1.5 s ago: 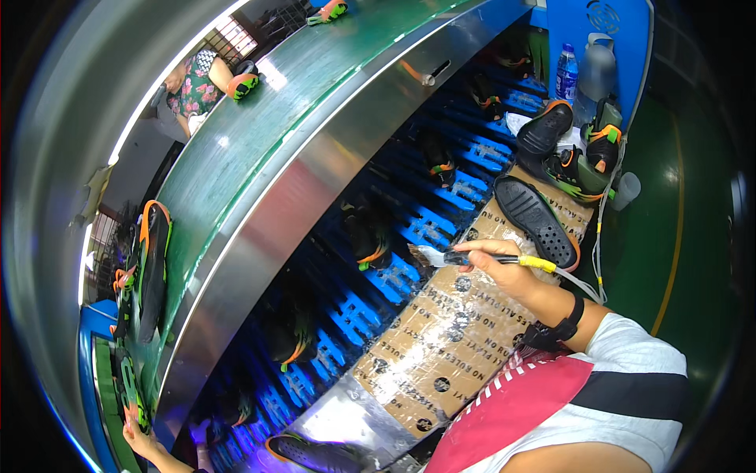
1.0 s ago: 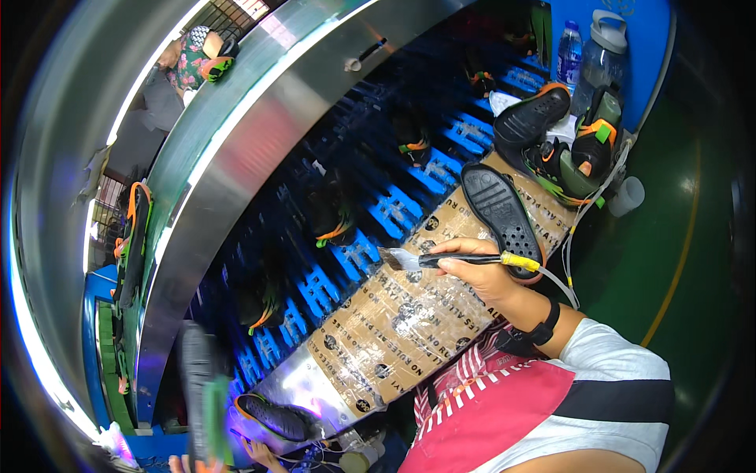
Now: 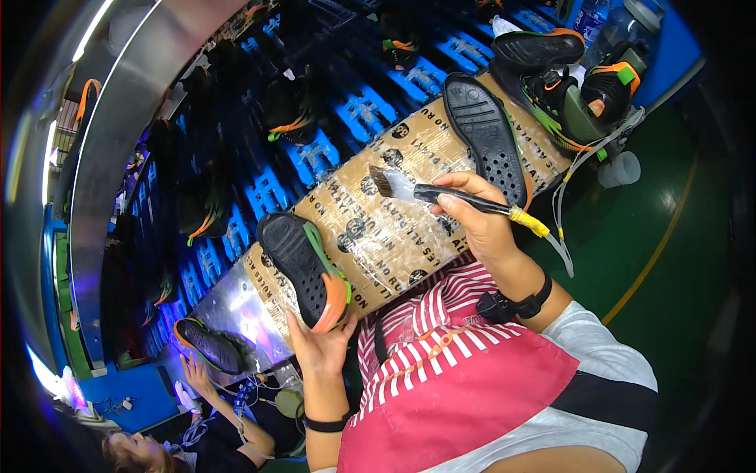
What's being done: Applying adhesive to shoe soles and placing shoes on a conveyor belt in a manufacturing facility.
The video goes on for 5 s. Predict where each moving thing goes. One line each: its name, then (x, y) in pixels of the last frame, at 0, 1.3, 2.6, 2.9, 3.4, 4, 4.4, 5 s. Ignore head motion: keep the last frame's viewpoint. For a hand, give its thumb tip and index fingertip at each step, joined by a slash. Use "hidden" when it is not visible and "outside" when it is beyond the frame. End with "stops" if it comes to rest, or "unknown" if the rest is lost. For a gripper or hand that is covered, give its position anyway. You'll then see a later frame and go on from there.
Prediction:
glue brush with black handle and yellow tape: (455, 197) (340, 314) (354, 359) (353, 349) (366, 346) (370, 345) (379, 347) (379, 340)
black shoe sole with orange and green trim: (301, 270) (325, 283) (282, 281) (266, 285) (239, 301) (283, 274) (334, 270) (346, 282)
left hand: (298, 311)/(315, 290) (317, 309)/(349, 276) (281, 314)/(309, 273) (264, 312)/(292, 269) (241, 334)/(264, 277) (268, 316)/(295, 275) (291, 295)/(317, 280) (311, 293)/(332, 286)
right hand: (445, 199)/(436, 183) (334, 306)/(321, 294) (338, 348)/(323, 344) (341, 356)/(328, 343) (357, 369)/(339, 358) (359, 355)/(341, 349) (367, 353)/(346, 351) (367, 355)/(349, 351)

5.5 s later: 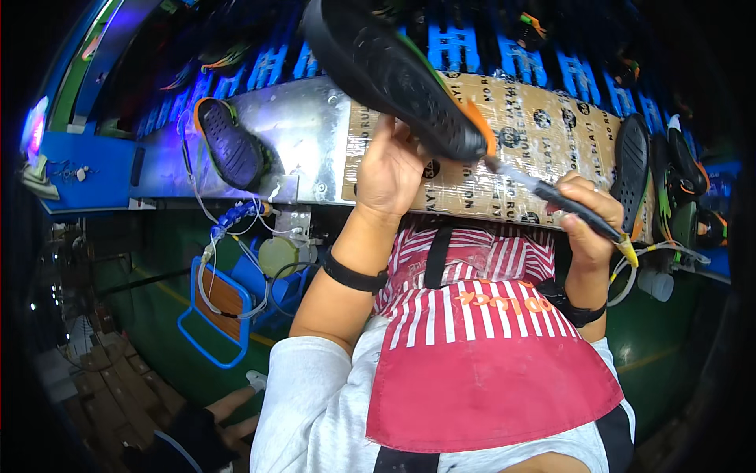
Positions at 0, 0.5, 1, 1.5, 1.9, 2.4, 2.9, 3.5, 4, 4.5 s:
glue brush with black handle and yellow tape: (567, 205) (577, 183) (555, 153) (526, 136) (509, 150) (497, 173) (488, 200) (503, 208) (488, 222) (495, 247)
black shoe sole with orange and green trim: (399, 85) (434, 149) (450, 139) (444, 150) (444, 145) (439, 115) (417, 87) (375, 76) (411, 57) (475, 114)
left hand: (373, 116)/(414, 95) (394, 154)/(449, 145) (388, 154)/(457, 137) (397, 164)/(449, 154) (404, 161)/(451, 147) (391, 153)/(443, 135) (382, 122)/(444, 94) (340, 123)/(411, 80) (339, 106)/(427, 76) (402, 92)/(445, 102)
right hand: (561, 224)/(559, 188) (572, 190)/(571, 163) (532, 141)/(532, 121) (504, 122)/(511, 104) (490, 144)/(496, 117) (475, 170)/(481, 139) (464, 193)/(466, 165) (477, 225)/(469, 191) (471, 236)/(462, 210) (481, 261)/(466, 244)

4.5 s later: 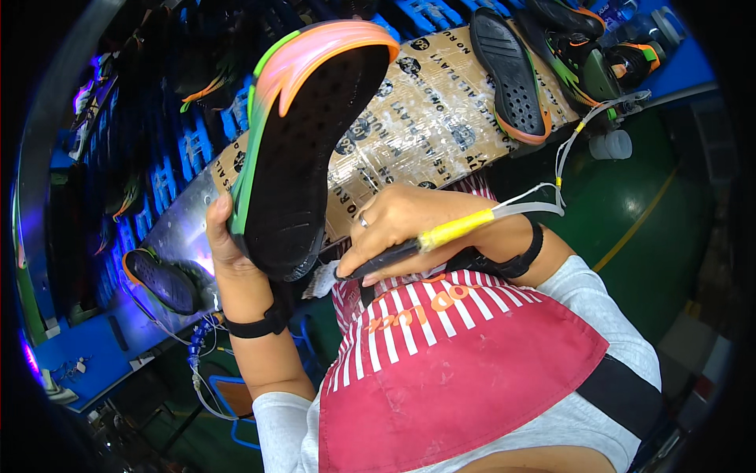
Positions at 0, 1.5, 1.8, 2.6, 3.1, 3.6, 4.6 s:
glue brush with black handle and yellow tape: (382, 260) (378, 245) (393, 252) (421, 145) (426, 145) (438, 126) (423, 107)
black shoe sole with orange and green trim: (295, 148) (313, 206) (308, 205) (347, 182) (304, 178) (181, 199) hidden
left hand: (214, 191)/(269, 155) (265, 189)/(285, 180) (265, 189)/(284, 186) (300, 184)/(341, 173) (230, 218)/(259, 186) (146, 298)/(121, 259) unknown
right hand: (378, 281)/(350, 277) (370, 245)/(347, 244) (382, 251)/(359, 252) (399, 157)/(390, 146) (404, 156)/(394, 133) (418, 136)/(412, 115) (404, 118)/(397, 95)

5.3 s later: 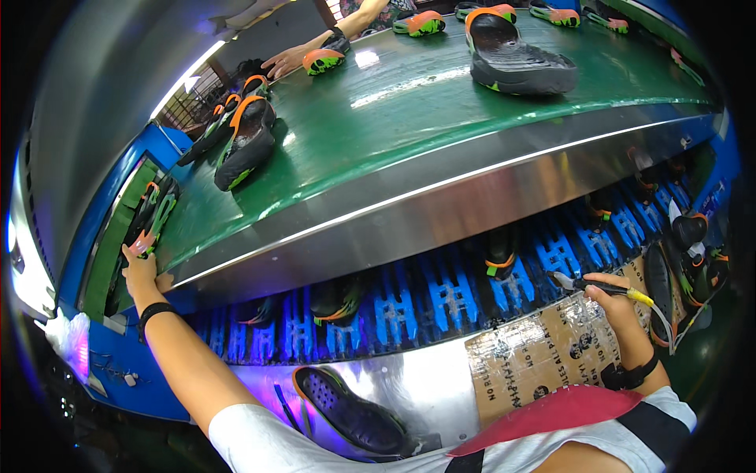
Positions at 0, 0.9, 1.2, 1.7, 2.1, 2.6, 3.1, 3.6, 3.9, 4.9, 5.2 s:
glue brush with black handle and yellow tape: (600, 286) (633, 291) (646, 296) (651, 314) (650, 319) (653, 306) (659, 294) (664, 302) (666, 312) (628, 373) (628, 376)
black shoe sole with orange and green trim: (158, 216) (185, 260) (375, 455) (507, 378) (526, 406) (581, 438) (574, 379) (563, 369) (571, 362) (570, 343) (568, 337)
left hand: (151, 255)/(124, 243) (129, 331)/(127, 329) unknown
right hand: (588, 291)/(587, 280) (625, 294)/(617, 278) (643, 299)/(633, 286) (645, 318)/(639, 305) (647, 321)/(638, 306) (651, 308)/(642, 296) (656, 297)/(648, 282) (659, 304)/(653, 291) (657, 319)/(655, 304) (621, 367)/(626, 354) (621, 371)/(625, 360)

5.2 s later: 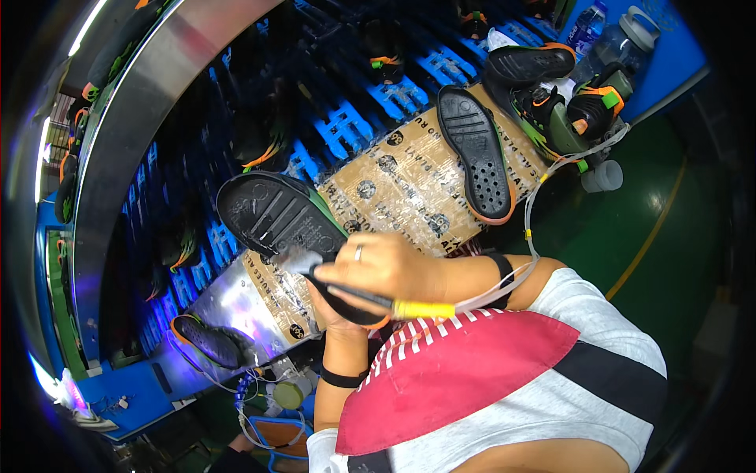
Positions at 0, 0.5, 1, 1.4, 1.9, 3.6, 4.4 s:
glue brush with black handle and yellow tape: (354, 291) (370, 303) (371, 285) (378, 301) (394, 300) (405, 208) (346, 223)
black shoe sole with orange and green trim: (298, 240) (260, 252) (242, 251) (267, 229) (341, 226) (312, 259) (329, 238)
left hand: (301, 269)/(332, 243) (272, 273)/(288, 238) (248, 281)/(279, 236) (260, 278)/(287, 239) (300, 254)/(320, 240) (289, 292)/(317, 255) (310, 280)/(337, 248)
right hand: (341, 284)/(328, 272) (359, 324)/(341, 316) (358, 303)/(341, 291) (367, 311)/(345, 305) (387, 319)/(366, 317) (388, 224)/(376, 206) (324, 228)/(321, 211)

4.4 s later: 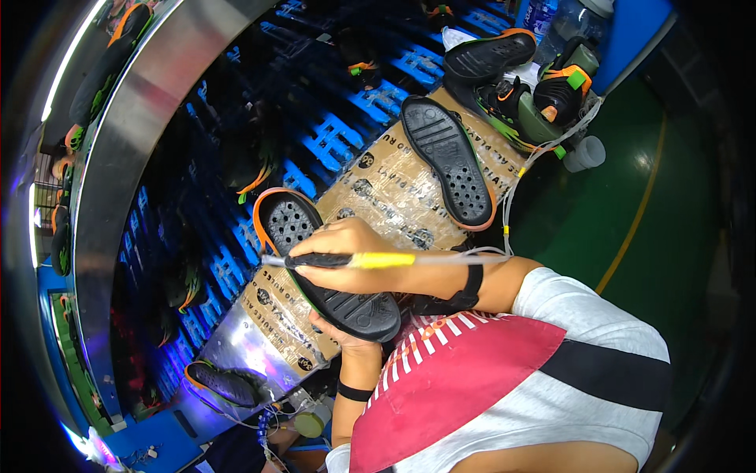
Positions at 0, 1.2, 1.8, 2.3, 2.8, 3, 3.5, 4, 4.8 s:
glue brush with black handle and yellow tape: (325, 260) (348, 314) (371, 328) (371, 312) (389, 324) (385, 323) (387, 319) (371, 230) (371, 237)
black shoe sole with orange and green trim: (319, 270) (260, 274) (235, 286) (271, 250) (334, 262) (342, 272) (329, 289) (336, 293) (287, 294)
left hand: (307, 315)/(329, 277) (260, 317)/(280, 255) (238, 340)/(250, 269) (238, 312)/(277, 254) (279, 275)/(307, 258) (293, 271)/(317, 264) (289, 285)/(316, 280) (300, 305)/(328, 288) (290, 346)/(252, 341)
right hand: (305, 269)/(299, 253) (338, 335)/(319, 325) (364, 348)/(341, 342) (362, 333)/(342, 328) (387, 339)/(369, 341) (379, 337)/(362, 339) (377, 336)/(358, 332) (352, 251)/(346, 244) (358, 250)/(345, 235)

